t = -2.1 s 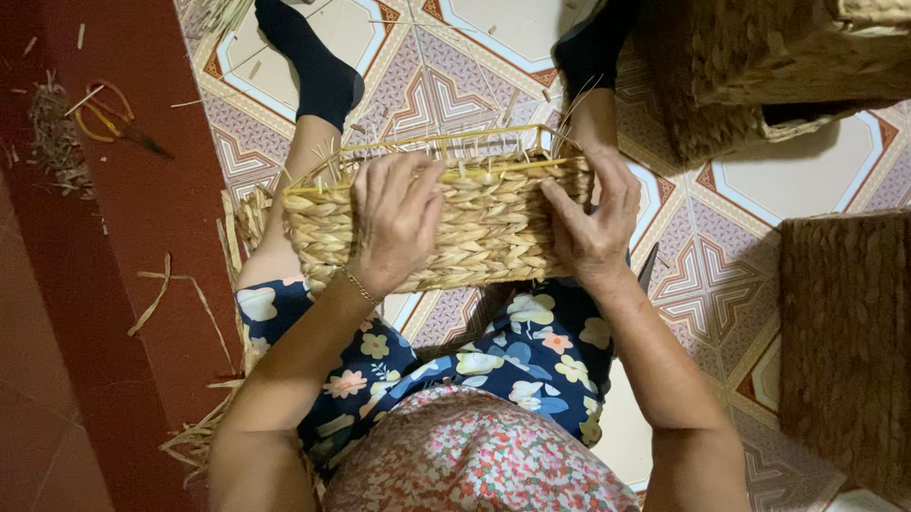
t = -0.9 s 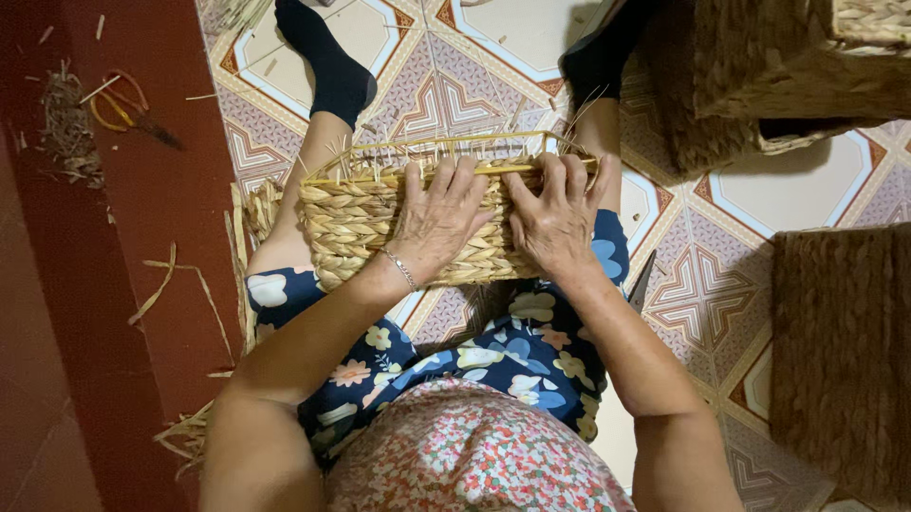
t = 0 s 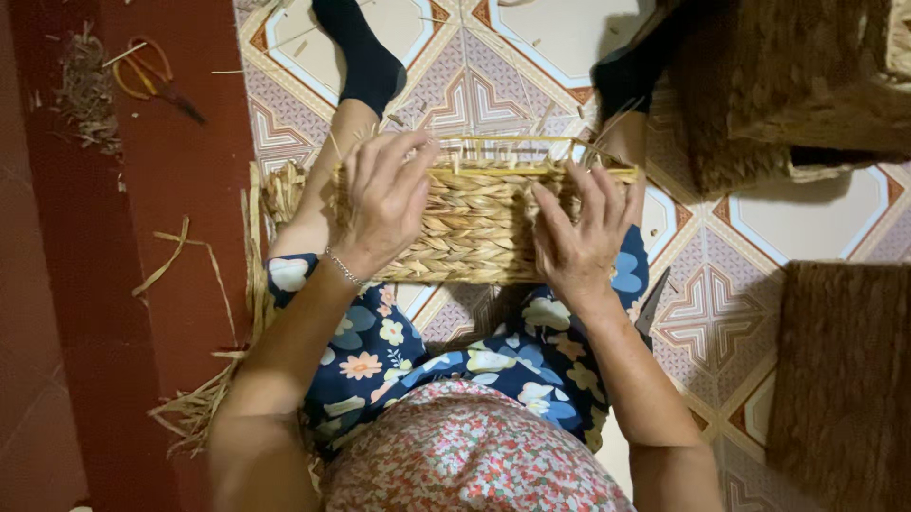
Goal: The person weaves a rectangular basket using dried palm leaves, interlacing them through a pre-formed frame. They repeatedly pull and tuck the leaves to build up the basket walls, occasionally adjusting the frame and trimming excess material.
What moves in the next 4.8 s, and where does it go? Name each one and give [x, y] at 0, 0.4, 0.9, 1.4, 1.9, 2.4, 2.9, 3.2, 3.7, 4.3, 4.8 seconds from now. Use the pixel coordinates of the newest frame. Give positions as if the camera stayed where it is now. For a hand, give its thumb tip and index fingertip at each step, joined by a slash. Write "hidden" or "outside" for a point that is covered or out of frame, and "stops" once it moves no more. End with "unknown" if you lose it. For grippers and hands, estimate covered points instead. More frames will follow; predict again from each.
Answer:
woven basket with yellow frame: [481, 216] [481, 209] [481, 201] [471, 205] [483, 206] [496, 201] [500, 204] [491, 213] [499, 197] [447, 195] [469, 207]
left hand: [422, 177]/[434, 143] [429, 170]/[449, 150] [412, 201]/[436, 166] [387, 167]/[380, 161] [396, 188]/[403, 178] [418, 192]/[401, 168] [421, 196]/[414, 167] [381, 212]/[369, 177] [382, 205]/[363, 175] [337, 196]/[319, 165] [392, 257]/[354, 212]
right hand: [543, 217]/[537, 186] [485, 214]/[471, 172] [462, 203]/[452, 174] [462, 198]/[451, 169] [463, 203]/[437, 176] [455, 196]/[443, 166] [449, 194]/[434, 165] [486, 198]/[459, 171] [454, 153]/[459, 150] [579, 92]/[571, 130] [597, 97]/[578, 115]

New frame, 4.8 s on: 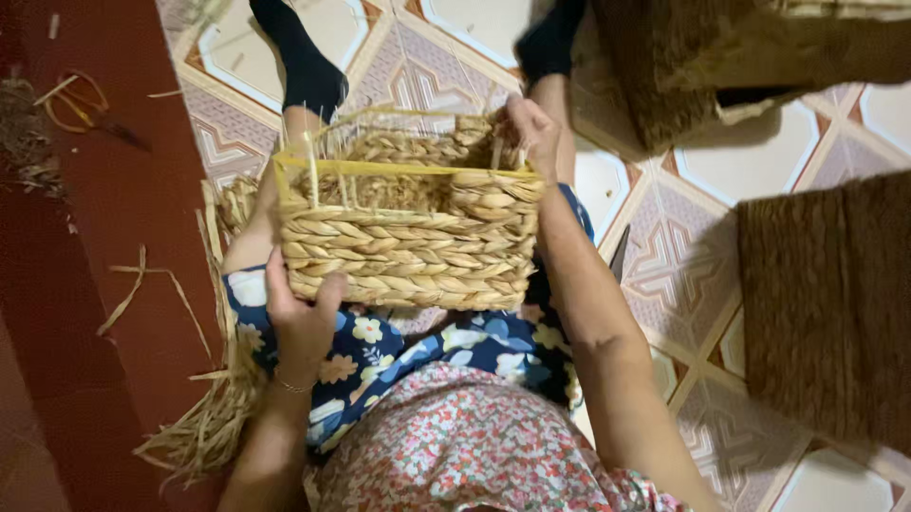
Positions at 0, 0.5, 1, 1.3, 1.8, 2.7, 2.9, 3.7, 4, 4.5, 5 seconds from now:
woven basket with yellow frame: [410, 213] [426, 230] [424, 236] [426, 229] [439, 235] [432, 234] [424, 240] [421, 246] [421, 246] [421, 246] [432, 240]
black-handled scissors: [618, 259] [618, 259] [618, 259] [618, 259] [618, 259] [619, 309] [665, 308] [588, 266] [595, 271] [644, 305] [636, 316]
left hand: [339, 270]/[296, 233] [363, 298]/[313, 265] [422, 305]/[412, 287] [484, 279]/[496, 254] [506, 218]/[507, 195] [511, 190]/[510, 189] [502, 189]/[500, 187] [340, 239]/[335, 237] [339, 242]/[341, 242] [473, 231]/[513, 208] [488, 240]/[502, 210]
right hand: [516, 95]/[505, 115] [554, 234]/[558, 200] [522, 255]/[558, 205] [512, 251]/[551, 203] [527, 265]/[541, 227] [602, 326]/[628, 316] [652, 310]/[663, 304] [588, 322]/[595, 233] [583, 315]/[594, 238] [625, 315]/[653, 299] [620, 281]/[638, 261]

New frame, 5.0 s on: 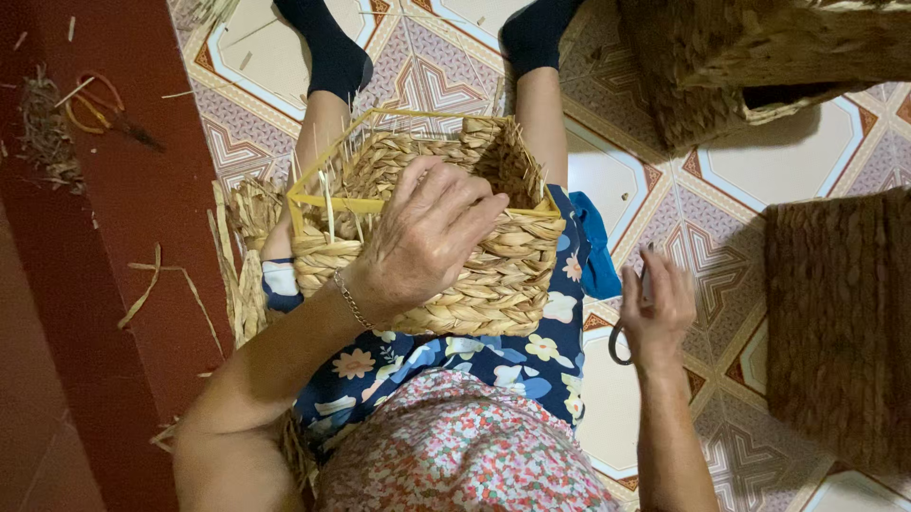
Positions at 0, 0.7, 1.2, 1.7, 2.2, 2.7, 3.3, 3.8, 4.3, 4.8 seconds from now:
woven basket with yellow frame: [424, 228] [418, 226] [432, 229] [433, 223] [461, 192] [461, 181] [506, 143] [514, 146] [534, 133] [534, 137]
black-handled scissors: [636, 303] [617, 322] stops
tied bundle of dried leaves: [245, 277] [245, 277] [245, 277] [245, 277] [245, 277] [245, 277] [232, 336] [190, 347] [276, 320] [276, 320]
long dried leaf strip: hidden hidden hidden hidden hidden [183, 285] [183, 285] [183, 285] [183, 285] [203, 290]
left hand: [485, 227]/[500, 195] [440, 246]/[449, 230] [303, 248]/[291, 218] [321, 258]/[301, 222] [355, 247]/[319, 206] [360, 232]/[327, 196] [305, 306]/[255, 271] [218, 319]/[170, 303] [246, 278]/[238, 275] [243, 273]/[240, 271]
right hand: [622, 268]/[642, 248] [512, 249]/[504, 223] [529, 235]/[516, 214] [519, 248]/[564, 199] [561, 181]/[592, 134] [582, 171]/[584, 184] [609, 167]/[593, 144] [611, 155]/[602, 126] [607, 155]/[639, 132] [635, 154]/[638, 113]

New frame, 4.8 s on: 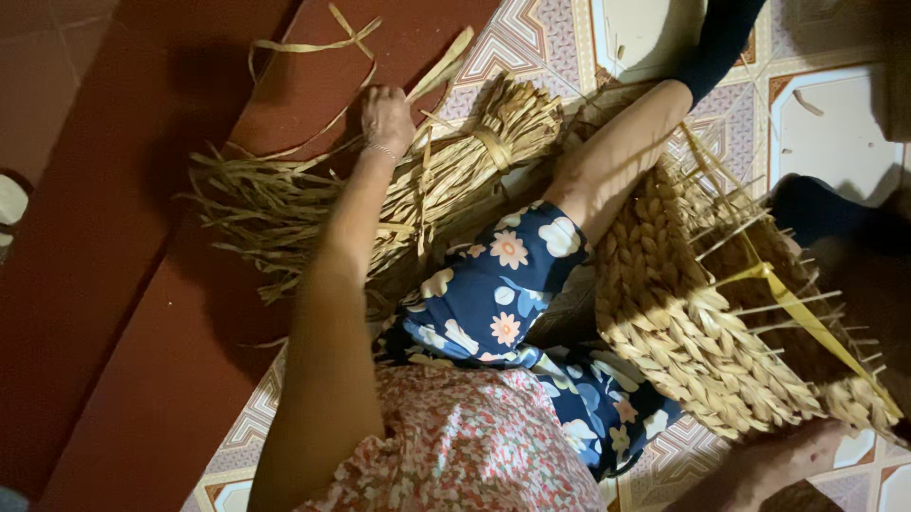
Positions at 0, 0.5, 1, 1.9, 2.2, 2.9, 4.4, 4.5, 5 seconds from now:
woven basket with yellow frame: [733, 299] [722, 313] [722, 313] [721, 333] [720, 334] [755, 359] [790, 385] [790, 385] [777, 377]
long dried leaf strip: [401, 102] [616, 305] [703, 443] outside [898, 436] outside [908, 467] outside outside
left hand: [402, 103]/[402, 98] [533, 274]/[530, 268] [557, 341]/[553, 343] [687, 293]/[702, 281] [679, 294]/[704, 274] [701, 345]/[690, 342] [600, 311]/[681, 296] [652, 381]/[721, 406] [680, 294]/[688, 294]
right hand: [853, 437]/[861, 401] [597, 340]/[615, 306] [680, 370]/[660, 324] [795, 384]/[803, 382] [769, 358]/[780, 352] [793, 376]/[815, 384] [634, 430]/[652, 428] [609, 433]/[630, 435] [737, 350]/[776, 336]

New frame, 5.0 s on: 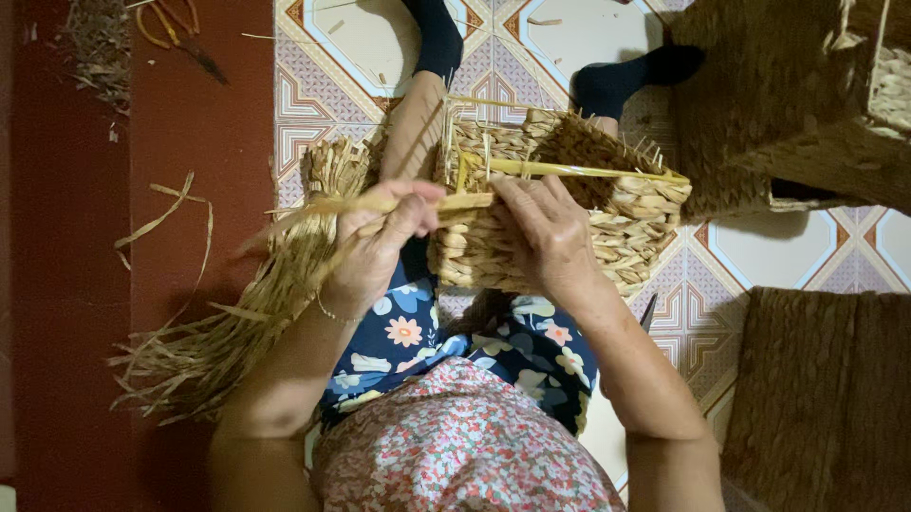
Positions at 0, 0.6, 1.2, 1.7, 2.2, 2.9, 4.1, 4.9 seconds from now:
woven basket with yellow frame: [558, 202] [557, 196] [554, 196] [554, 192] [557, 195] [560, 195] [551, 184] [560, 192]
long dried leaf strip: [463, 203] [461, 185] [463, 214] [456, 210] [464, 203] [474, 224] [442, 180] [435, 198]
left hand: [416, 201]/[441, 196] [475, 232]/[474, 224] [433, 208]/[436, 200] [438, 259]/[434, 227] [453, 190]/[454, 169] [453, 214]/[476, 198] [400, 145]/[406, 154] [375, 197]/[371, 164]
right hand: [505, 206]/[499, 178] [505, 187]/[503, 180] [492, 185]/[503, 189] [487, 210]/[479, 174] [484, 225]/[490, 214] [469, 246]/[487, 229] [489, 195]/[502, 181] [481, 193]/[477, 176]

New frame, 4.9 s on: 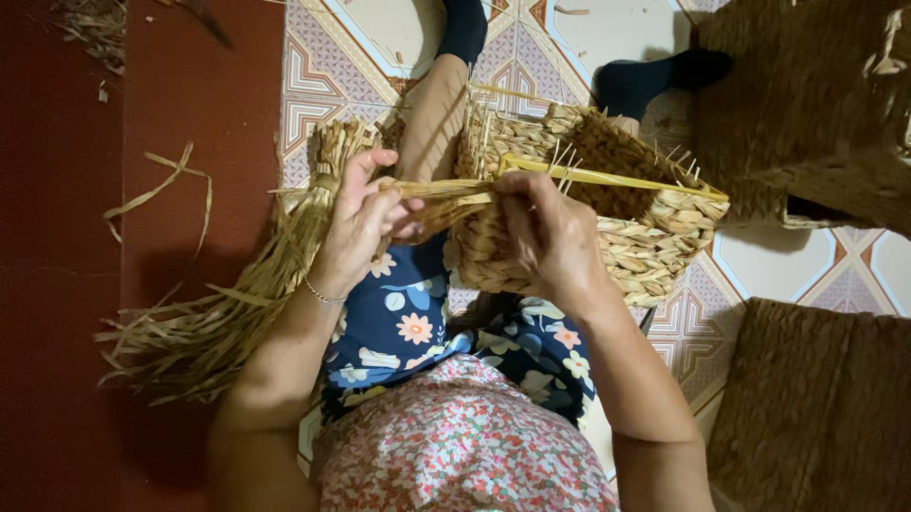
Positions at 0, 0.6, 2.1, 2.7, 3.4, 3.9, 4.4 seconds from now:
woven basket with yellow frame: [588, 202] [586, 202] [513, 203] [506, 199] [523, 202] [504, 202] [507, 209]
long dried leaf strip: [455, 195] [464, 176] [581, 255] [581, 239] [593, 267] [587, 257] [587, 257]
left hand: [394, 188]/[391, 153] [452, 127]/[442, 127] [542, 263]/[560, 225] [590, 258]/[587, 256] [577, 264]/[578, 242] [532, 228]/[546, 211] [265, 266]/[201, 229]
right hand: [510, 196]/[508, 178] [502, 190]/[520, 190] [621, 254]/[634, 238] [630, 252]/[630, 249] [619, 248]/[623, 241] [622, 237]/[627, 235] [648, 247]/[660, 238]

